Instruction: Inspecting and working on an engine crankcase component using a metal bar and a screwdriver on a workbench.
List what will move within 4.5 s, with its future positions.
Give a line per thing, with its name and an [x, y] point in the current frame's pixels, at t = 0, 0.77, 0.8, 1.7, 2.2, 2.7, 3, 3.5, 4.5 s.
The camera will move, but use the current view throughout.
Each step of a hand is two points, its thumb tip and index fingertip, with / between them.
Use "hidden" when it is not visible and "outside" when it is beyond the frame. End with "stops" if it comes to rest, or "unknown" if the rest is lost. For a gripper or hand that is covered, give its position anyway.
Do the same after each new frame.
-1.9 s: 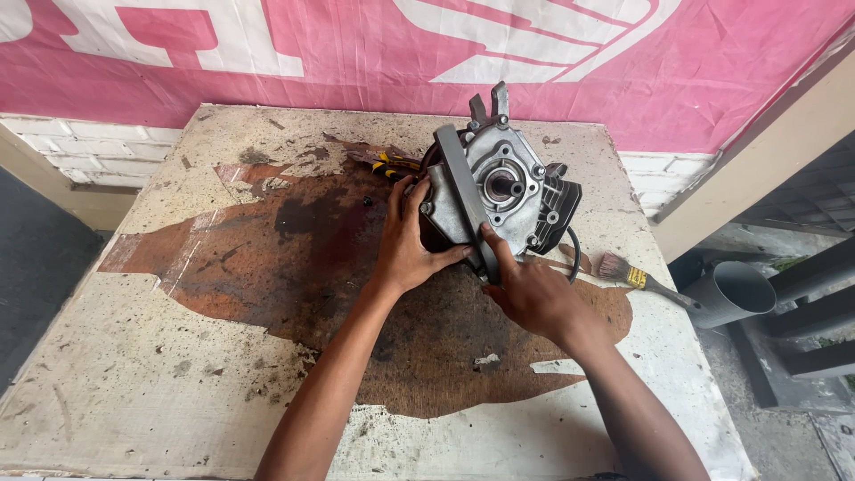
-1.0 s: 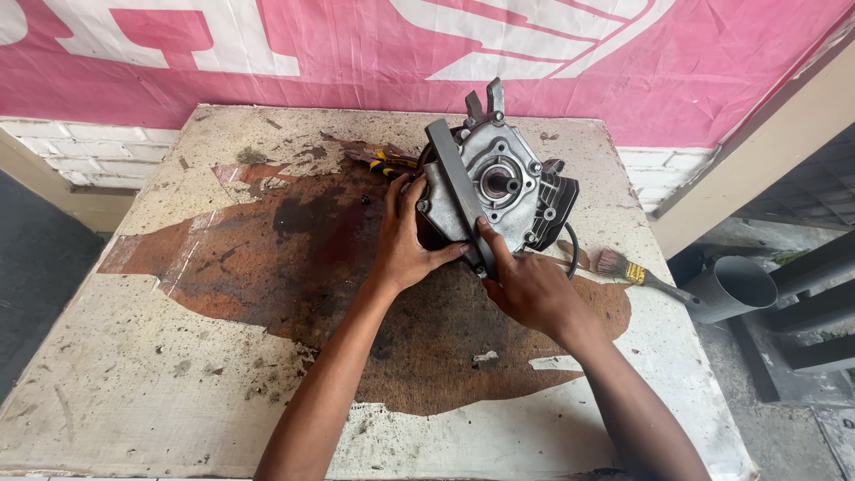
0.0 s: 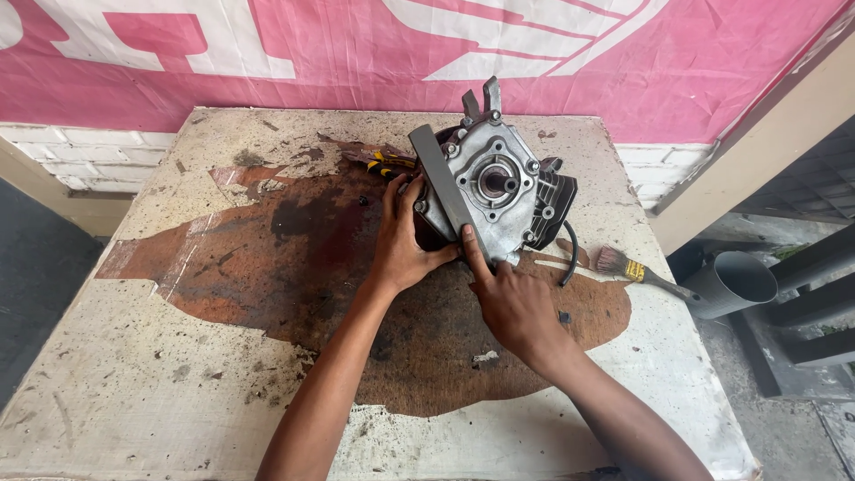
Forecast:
flat gray metal bar: [449, 195] [460, 189] [462, 193] [451, 170] [450, 169] [450, 183] [451, 181] [458, 177] [452, 182]
right hand: [480, 284]/[466, 230] [481, 282]/[477, 223] [483, 286]/[477, 225] [461, 228]/[469, 202] [455, 227]/[463, 207] [463, 231]/[465, 211] [462, 230]/[465, 211] [465, 227]/[469, 207] [469, 240]/[463, 205]

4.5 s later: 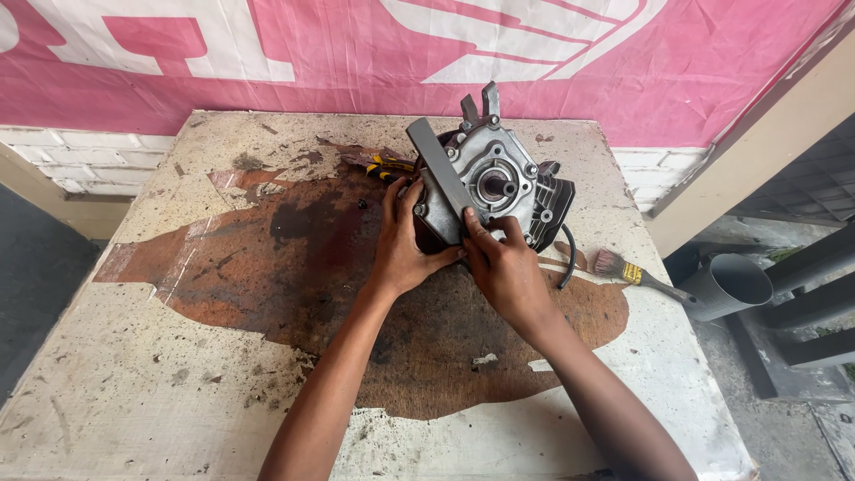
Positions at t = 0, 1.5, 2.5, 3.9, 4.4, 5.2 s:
right hand: [468, 244]/[462, 208] [495, 266]/[474, 214] [492, 277]/[475, 226] [485, 274]/[478, 218] stops

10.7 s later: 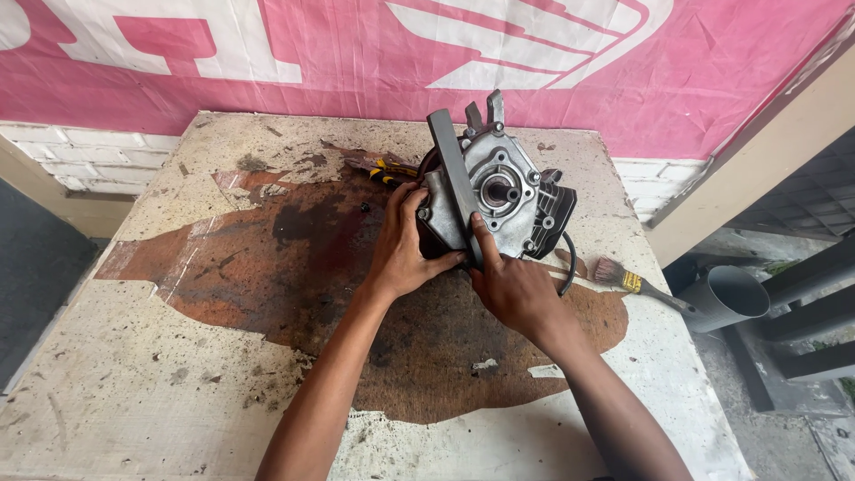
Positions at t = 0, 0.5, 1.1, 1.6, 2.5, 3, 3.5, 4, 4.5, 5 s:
flat gray metal bar: [461, 186] [460, 200] [460, 194] [461, 191] [463, 196] [464, 188] [457, 197] [438, 179] [445, 175] [449, 179]
right hand: [481, 280]/[478, 220] [480, 285]/[475, 229] [480, 283]/[475, 228] [477, 282]/[476, 226] [483, 287]/[478, 234] [477, 283]/[478, 227] [484, 290]/[474, 233] [465, 233]/[465, 209] stops

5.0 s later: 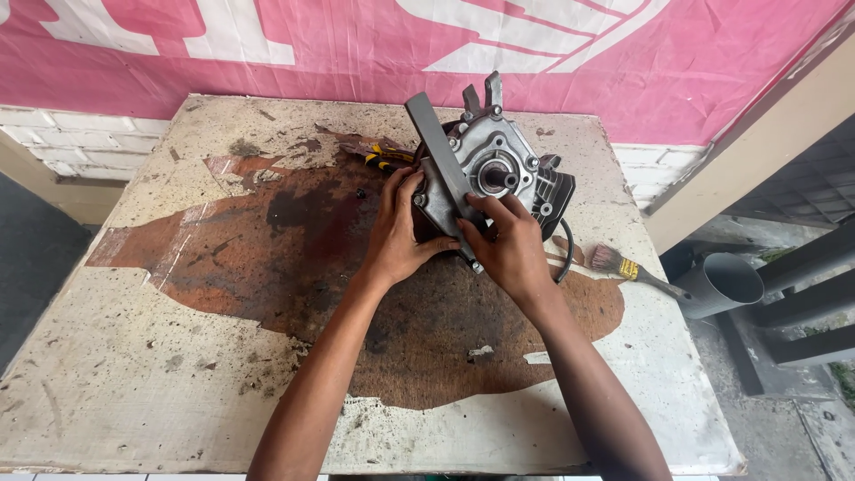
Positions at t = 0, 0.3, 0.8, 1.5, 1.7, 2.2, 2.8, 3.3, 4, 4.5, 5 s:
flat gray metal bar: [448, 164] [445, 162] [455, 162] [452, 165] [449, 164] [454, 167] [466, 169] [464, 169] [466, 170] [464, 178] [469, 174]
right hand: [457, 223]/[467, 202] [457, 220]/[465, 200] [452, 219]/[466, 199] [468, 240]/[462, 196] [471, 255]/[463, 196] [473, 263]/[467, 197] [468, 264]/[475, 198] [468, 269]/[475, 203] [469, 271]/[478, 199] [472, 277]/[478, 202] [470, 269]/[479, 198]

